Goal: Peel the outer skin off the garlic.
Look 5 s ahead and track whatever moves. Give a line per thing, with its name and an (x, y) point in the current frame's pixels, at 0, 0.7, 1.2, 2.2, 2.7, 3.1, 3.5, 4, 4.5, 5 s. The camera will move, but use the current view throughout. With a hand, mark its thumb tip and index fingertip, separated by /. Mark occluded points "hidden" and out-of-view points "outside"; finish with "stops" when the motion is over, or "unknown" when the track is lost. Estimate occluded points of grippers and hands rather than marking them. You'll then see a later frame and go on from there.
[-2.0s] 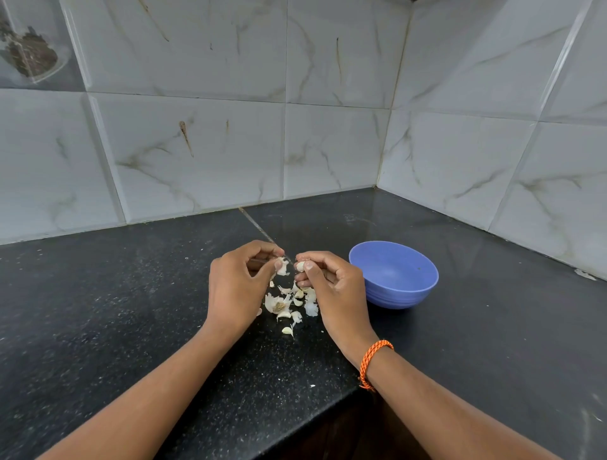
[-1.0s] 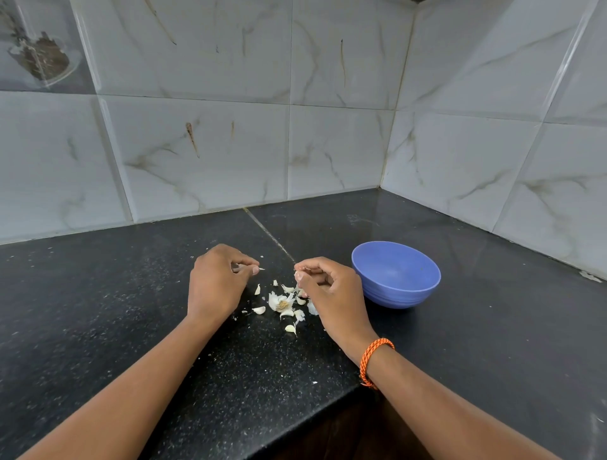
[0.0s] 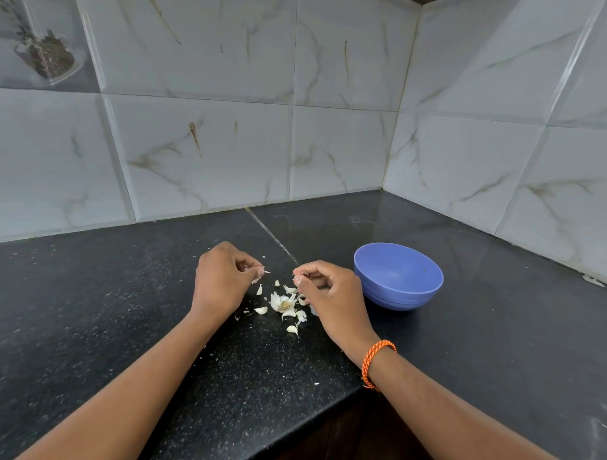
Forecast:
left hand: (261, 269)/(261, 269) (260, 270)/(261, 271) (253, 260)/(262, 257) (260, 256)/(265, 248) (255, 247)/(261, 239) (268, 261)/(264, 260) (266, 257)/(259, 261) (246, 263)/(272, 252) (268, 266)/(270, 265) (269, 269)/(266, 258)

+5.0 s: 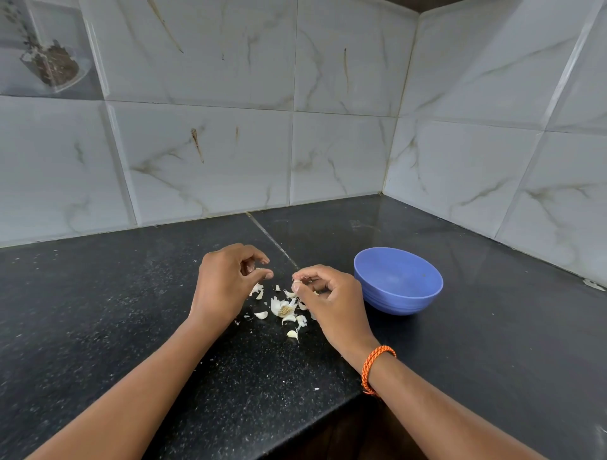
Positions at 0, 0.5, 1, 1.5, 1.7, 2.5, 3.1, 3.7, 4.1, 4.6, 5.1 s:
garlic clove: (297, 285) (296, 286) (298, 279) (297, 275) (296, 274) (252, 320) (215, 359) (294, 285) (298, 281) stops
left hand: (270, 274)/(267, 263) (253, 275)/(268, 257) (273, 267)/(279, 259) (296, 278)/(300, 271) (295, 277)/(298, 273) (298, 262)/(305, 272) (244, 268)/(259, 267) (275, 267)/(288, 277) (297, 277)/(301, 277) (299, 281)/(298, 280) (297, 282)/(300, 276)
right hand: (298, 284)/(295, 279) (298, 285)/(296, 279) (304, 284)/(299, 264) (308, 275)/(305, 272) (304, 279)/(302, 272) (297, 293)/(292, 291) (255, 321)/(247, 315) (294, 289)/(293, 283) (301, 283)/(299, 274) stops

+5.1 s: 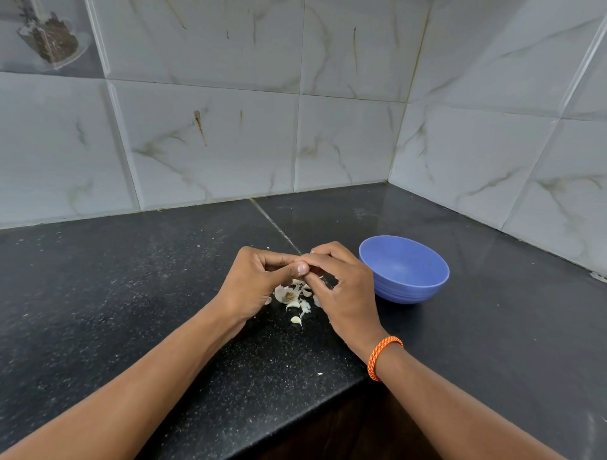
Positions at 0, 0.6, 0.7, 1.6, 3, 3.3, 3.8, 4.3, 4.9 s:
garlic clove: (304, 268) (302, 264) (303, 263) (305, 266) (298, 261) (298, 261) (294, 264) (285, 264) (292, 264)
left hand: (302, 268)/(305, 262) (300, 262)/(303, 258) (300, 261)/(303, 259) (303, 266)/(308, 262) (297, 268)/(300, 261) (297, 269)/(299, 260) (290, 268)/(298, 259) (287, 262)/(292, 259) (294, 264)/(294, 266)
right hand: (308, 270)/(302, 258) (306, 266)/(303, 254) (306, 266)/(307, 255) (305, 271)/(309, 254) (308, 266)/(304, 253) (304, 265)/(304, 261) (318, 259)/(311, 254) (311, 270)/(305, 268) (302, 270)/(299, 262)

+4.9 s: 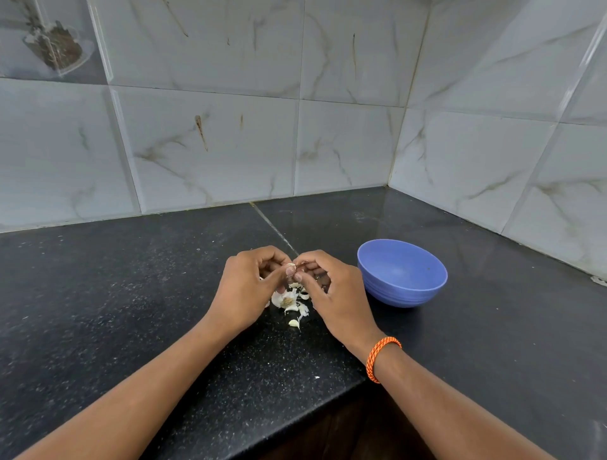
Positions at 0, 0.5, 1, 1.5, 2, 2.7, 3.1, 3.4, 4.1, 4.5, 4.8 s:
left hand: (292, 267)/(292, 270) (295, 268)/(295, 267) (299, 271)/(298, 270) (298, 274)/(297, 273) (287, 272)/(291, 267) (297, 272)/(294, 275) (297, 272)/(293, 275) (295, 271)/(292, 274) (286, 267)/(286, 268) (279, 274)/(274, 279) (295, 305)/(292, 288)
right hand: (300, 274)/(297, 265) (297, 270)/(298, 267) (301, 268)/(300, 270) (309, 263)/(306, 267) (305, 270)/(304, 270) (304, 266)/(301, 274) (313, 262)/(306, 268) (303, 270)/(298, 271) (312, 263)/(307, 267) (307, 279)/(310, 282) (325, 290)/(320, 268)

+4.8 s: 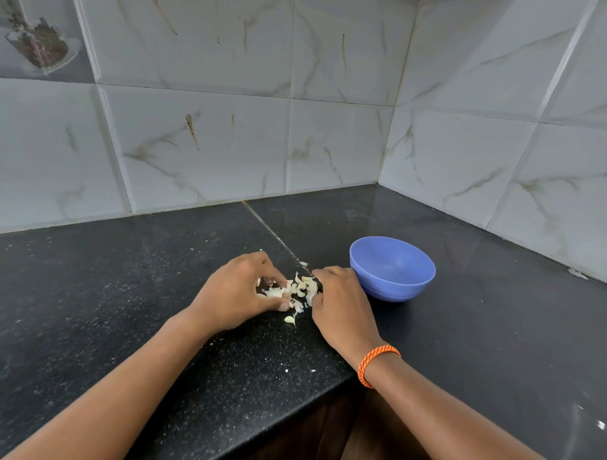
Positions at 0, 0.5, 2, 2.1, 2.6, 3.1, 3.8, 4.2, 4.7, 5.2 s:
papery garlic bulb core: (276, 293) (252, 273) (274, 277) (272, 278) (274, 288) (278, 289) (225, 276) (229, 276) hidden hidden
piece of white garlic skin: hidden hidden hidden hidden hidden hidden (251, 274) (251, 274) (255, 276) (274, 265)
left hand: (290, 303)/(286, 286) (252, 277)/(255, 279) (269, 271)/(278, 267) (269, 270)/(277, 264) (282, 288)/(292, 278) (279, 269)/(292, 261) (225, 268)/(230, 265) (235, 253)/(242, 253) (250, 270)/(251, 271) (270, 261)/(270, 261)
right hand: (318, 287)/(313, 266) (288, 286)/(276, 275) (304, 273)/(296, 270) (312, 272)/(300, 270) (303, 288)/(300, 291) (295, 277)/(296, 280) (302, 270)/(291, 270) (297, 266)/(290, 275) (297, 275)/(287, 278) (292, 272)/(287, 254)

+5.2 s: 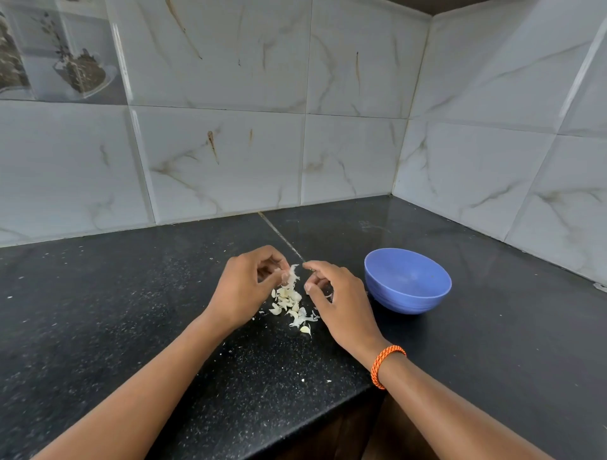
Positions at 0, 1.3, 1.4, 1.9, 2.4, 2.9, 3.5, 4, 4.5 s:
piece of white garlic skin: (291, 276) (267, 287) (268, 286) (250, 280) hidden hidden hidden hidden hidden
left hand: (286, 271)/(287, 271) (262, 274)/(263, 277) (262, 276)/(264, 276) (272, 278)/(260, 274) (289, 281)/(296, 281) (295, 285)/(301, 287) (297, 288)/(304, 289) (298, 290)/(305, 289) (304, 294)/(308, 281)
right hand: (308, 283)/(303, 265) (312, 278)/(314, 296) (314, 286)/(311, 291) (323, 276)/(319, 292) (317, 290)/(312, 280) (329, 289)/(320, 288) (328, 296)/(322, 296) (329, 303)/(323, 297) (319, 289)/(311, 286)

